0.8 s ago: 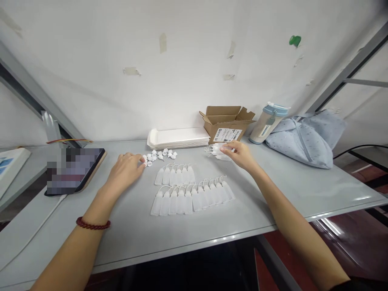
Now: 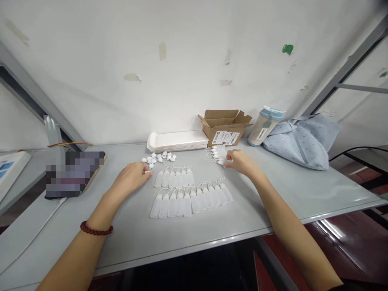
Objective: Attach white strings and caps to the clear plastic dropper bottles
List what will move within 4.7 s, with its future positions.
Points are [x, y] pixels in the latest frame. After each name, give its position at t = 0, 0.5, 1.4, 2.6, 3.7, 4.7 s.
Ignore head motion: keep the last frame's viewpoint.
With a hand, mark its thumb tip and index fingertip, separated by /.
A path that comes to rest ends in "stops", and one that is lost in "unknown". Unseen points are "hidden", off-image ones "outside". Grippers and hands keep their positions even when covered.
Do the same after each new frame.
white nozzle cap: [148, 171] [159, 162] [169, 164] [179, 166] [181, 173] [182, 172]
left hand: [149, 172]/[148, 175] [162, 162]/[159, 166] [173, 164]/[170, 168] [181, 164]/[184, 168] [186, 168]/[185, 182] [188, 171]/[186, 182]
right hand: [225, 166]/[229, 162] [202, 171]/[194, 170] [211, 177]/[193, 175] [193, 178]/[192, 175] [198, 171]/[194, 169] [199, 168]/[197, 169]

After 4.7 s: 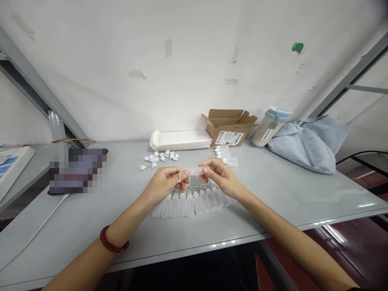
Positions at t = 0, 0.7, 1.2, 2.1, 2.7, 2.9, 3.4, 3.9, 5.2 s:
clear dropper bottle: [196, 171] [197, 172] [199, 172] [199, 172] [200, 171] [200, 171] [200, 173] [199, 173] [231, 165]
white nozzle cap: [186, 172] [188, 173] [189, 173] [189, 174] [190, 173] [190, 173] [192, 176] [191, 176] [221, 164]
left hand: [192, 171]/[189, 182] [192, 172]/[190, 185] [194, 174]/[192, 189] [194, 177]/[192, 185] [194, 171]/[194, 187] [193, 170]/[194, 187] [194, 177]/[193, 187] [195, 175]/[191, 190] [154, 164]/[158, 162]
right hand: [203, 168]/[201, 169] [203, 169]/[200, 168] [204, 168]/[200, 167] [205, 167]/[201, 169] [203, 171]/[198, 167] [203, 172]/[198, 170] [204, 169]/[201, 173] [201, 171]/[197, 173] [227, 165]/[228, 162]

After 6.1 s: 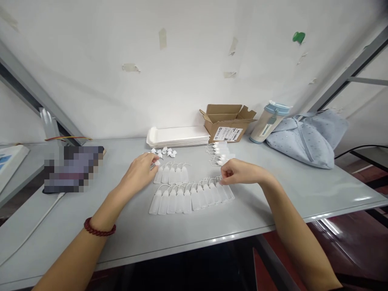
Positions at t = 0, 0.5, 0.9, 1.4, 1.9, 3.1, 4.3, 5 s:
clear dropper bottle: [227, 190] [231, 190] [216, 165] [196, 177] [196, 172] [197, 174] [198, 168] [197, 172]
white nozzle cap: [157, 162] [165, 165] [178, 168] [188, 172] stops
left hand: [157, 165]/[159, 161] [166, 167]/[167, 166] [180, 169]/[183, 169] [189, 173]/[195, 172] [187, 172]/[192, 174] [191, 175]/[190, 178] [187, 168]/[187, 178] [188, 175]/[187, 181]
right hand: [222, 182]/[230, 182] [228, 190]/[240, 192] [212, 165]/[218, 170] [194, 182]/[190, 183] [195, 176]/[194, 173] [197, 169]/[198, 175] [196, 172]/[195, 167] [198, 171]/[196, 175]

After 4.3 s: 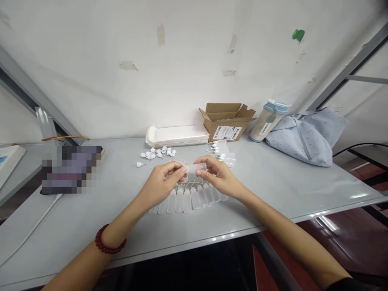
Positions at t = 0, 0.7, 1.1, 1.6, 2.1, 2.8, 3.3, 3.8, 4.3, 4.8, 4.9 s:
clear dropper bottle: [198, 167] [198, 170] [197, 169] [197, 173] [210, 154] [225, 164] [228, 163] stops
clear dropper bottle: [222, 196] [222, 196] [222, 196] [222, 196] [222, 196] [222, 196] [222, 196] [222, 196] [222, 196] [223, 191] [224, 188]
white nozzle cap: [186, 169] [187, 171] [188, 170] [188, 175] [202, 154] [218, 165] [222, 162] stops
white nozzle cap: [139, 164] [139, 164] [139, 164] [139, 164] [139, 164] [139, 168] [140, 170] [141, 170] [147, 163] [163, 162] [169, 166]
left hand: [187, 168]/[187, 177] [188, 174]/[187, 180] [189, 173]/[190, 179] [190, 174]/[186, 190] [178, 165]/[175, 173] [138, 169]/[141, 167] [138, 171]/[141, 169] [138, 171]/[142, 170] [149, 165]/[149, 163] [166, 165]/[163, 163] [172, 167]/[169, 165]
right hand: [196, 172]/[195, 166] [198, 170]/[196, 175] [200, 168]/[196, 174] [197, 171]/[198, 179] [213, 151]/[210, 156] [223, 162]/[222, 162] [228, 169]/[233, 166] [226, 166]/[232, 164] [221, 186]/[235, 189] stops

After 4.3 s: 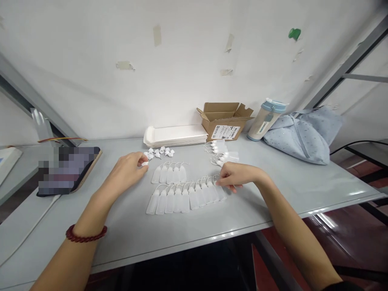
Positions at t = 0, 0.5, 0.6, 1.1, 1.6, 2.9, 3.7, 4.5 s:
clear dropper bottle: [220, 191] [221, 190] [222, 187] [209, 169] [197, 174] stops
white nozzle cap: [145, 163] [161, 162] [166, 166] [185, 176] [189, 173] stops
left hand: [147, 165]/[147, 163] [164, 165]/[161, 163] [170, 167]/[167, 165] [189, 179]/[187, 176] [191, 175]/[187, 172] stops
right hand: [219, 185]/[233, 188] [219, 189]/[232, 192] [219, 187]/[231, 189] [205, 177]/[213, 173] [194, 182]/[204, 176] [190, 186]/[201, 180] stops

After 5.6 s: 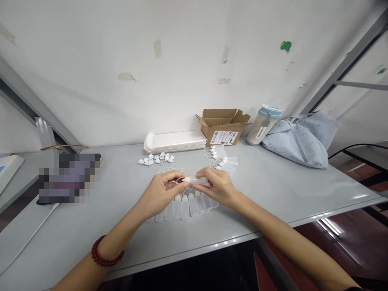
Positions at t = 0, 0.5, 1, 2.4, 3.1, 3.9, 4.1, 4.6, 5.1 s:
clear dropper bottle: [198, 180] [197, 182] [195, 181] [196, 179] [220, 154] [223, 149] stops
white nozzle cap: [187, 179] [186, 180] [187, 180] [189, 178] [213, 148] stops
white nozzle cap: [147, 162] [147, 162] [147, 162] [147, 162] [146, 164] [146, 164] [145, 165] [145, 168] [159, 165]
left hand: [190, 181]/[191, 182] [190, 181]/[191, 185] [190, 179]/[187, 192] [189, 180]/[191, 183] [153, 159]/[155, 162] [142, 167]/[147, 165] [142, 168]/[147, 165] [141, 170]/[148, 167] [161, 166]/[160, 164]
right hand: [192, 186]/[197, 179] [191, 187]/[194, 179] [192, 182]/[190, 178] [191, 182]/[188, 181] [217, 152]/[217, 150] [230, 153]/[225, 150] [228, 150]/[223, 146] [229, 146]/[225, 143] [216, 195]/[212, 202]

